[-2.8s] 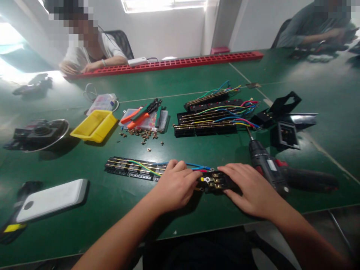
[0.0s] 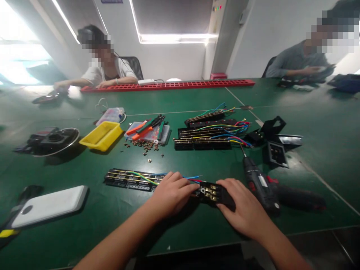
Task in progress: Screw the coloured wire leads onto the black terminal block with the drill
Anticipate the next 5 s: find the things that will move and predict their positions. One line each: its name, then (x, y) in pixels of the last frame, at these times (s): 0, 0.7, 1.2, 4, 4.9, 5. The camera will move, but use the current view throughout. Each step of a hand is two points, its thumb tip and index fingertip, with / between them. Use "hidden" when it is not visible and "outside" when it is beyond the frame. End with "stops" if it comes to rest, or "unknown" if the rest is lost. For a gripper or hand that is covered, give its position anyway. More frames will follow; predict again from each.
black and red cordless drill: (270, 189) (270, 189) (270, 189) (262, 186) (267, 190) (267, 190)
left hand: (192, 191)/(199, 187) (186, 184)/(195, 178) (187, 185)/(195, 179) (186, 189)/(193, 183) (187, 189)/(195, 181) (188, 188)/(196, 181)
right hand: (225, 201)/(217, 185) (228, 199)/(221, 185) (221, 199)/(213, 183) (274, 181)/(269, 168) (279, 196)/(268, 177) (279, 194)/(268, 177)

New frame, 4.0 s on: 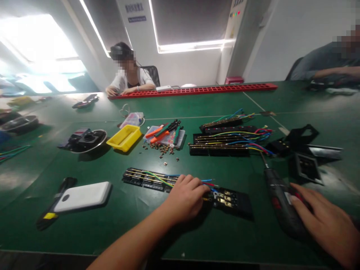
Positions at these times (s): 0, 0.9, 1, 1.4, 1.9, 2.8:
black and red cordless drill: (290, 204) (296, 209) (296, 209) (298, 209) (301, 207) (301, 207)
left hand: (202, 197)/(210, 191) (204, 196)/(212, 189) (204, 196)/(212, 189) (201, 201)/(204, 200) (207, 196)/(209, 194) (208, 200)/(211, 195)
right hand: (306, 200)/(299, 184) (314, 218)/(297, 194) (313, 217)/(297, 194) (323, 217)/(304, 193) (238, 210)/(230, 190) (248, 212)/(237, 190)

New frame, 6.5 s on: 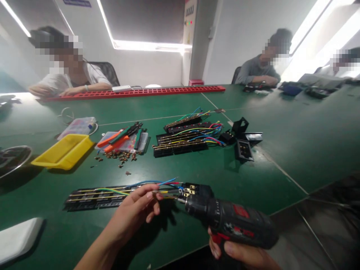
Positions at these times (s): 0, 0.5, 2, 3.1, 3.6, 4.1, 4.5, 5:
long black socket strip with coloured wires: (115, 197) (115, 197) (115, 197) (125, 191) (125, 193) (122, 195) (121, 195) (120, 200)
black and red cordless drill: hidden (239, 226) (231, 212) (230, 180) (225, 177) (224, 174) (220, 165) (216, 161)
left hand: (158, 192)/(160, 188) (152, 187)/(151, 192) (154, 196)/(158, 192) (168, 192)/(170, 191) (175, 191)/(178, 188) (175, 188)/(179, 185) (179, 191)/(180, 189) (177, 188)/(178, 187)

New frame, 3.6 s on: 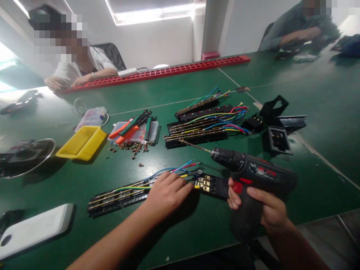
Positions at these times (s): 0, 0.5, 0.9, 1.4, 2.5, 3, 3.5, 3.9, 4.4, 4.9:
long black socket strip with coloured wires: (135, 193) (132, 194) (131, 195) (130, 199) (126, 197) (123, 201) (121, 204) (118, 207) stops
black terminal block: (213, 185) (213, 185) (213, 185) (213, 185) (213, 185) (213, 185) (213, 185) (213, 181) (226, 210) (192, 220)
black and red cordless drill: (256, 180) (254, 177) (249, 165) (241, 159) (263, 167) (274, 217) (259, 197) (255, 206) stops
left hand: (190, 188)/(193, 184) (189, 185)/(193, 181) (194, 188)/(195, 185) (191, 184)/(192, 183) (148, 171)/(155, 171) (153, 182)/(159, 178) (162, 181)/(162, 178) (160, 181)/(162, 178) (159, 181)/(162, 177) (184, 241)/(178, 191)
right hand: (248, 188)/(230, 183) (246, 184)/(228, 181) (241, 175)/(227, 174) (236, 173)/(224, 171) (255, 176)/(240, 170) (276, 214)/(269, 195) (274, 195)/(259, 180) (238, 187)/(224, 171) (220, 223)/(220, 186) (193, 235)/(200, 199)

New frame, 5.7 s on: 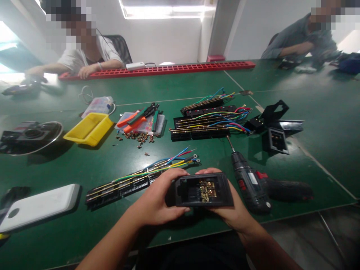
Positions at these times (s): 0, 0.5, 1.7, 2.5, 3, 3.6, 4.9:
long black socket strip with coloured wires: (129, 185) (129, 185) (136, 180) (170, 199) stops
black terminal block: (203, 191) (207, 189) (211, 174) stops
left hand: (186, 209)/(187, 175) (187, 208)/(189, 175) (145, 181)/(144, 170) (186, 212)/(193, 186) (191, 210)/(194, 191) (166, 167)/(168, 150) (185, 184)/(187, 181)
right hand: (204, 204)/(207, 174) (210, 202)/(210, 171) (222, 178)/(210, 165) (189, 209)/(183, 203) (192, 209)/(187, 224) (191, 209)/(180, 202) (193, 207)/(189, 213)

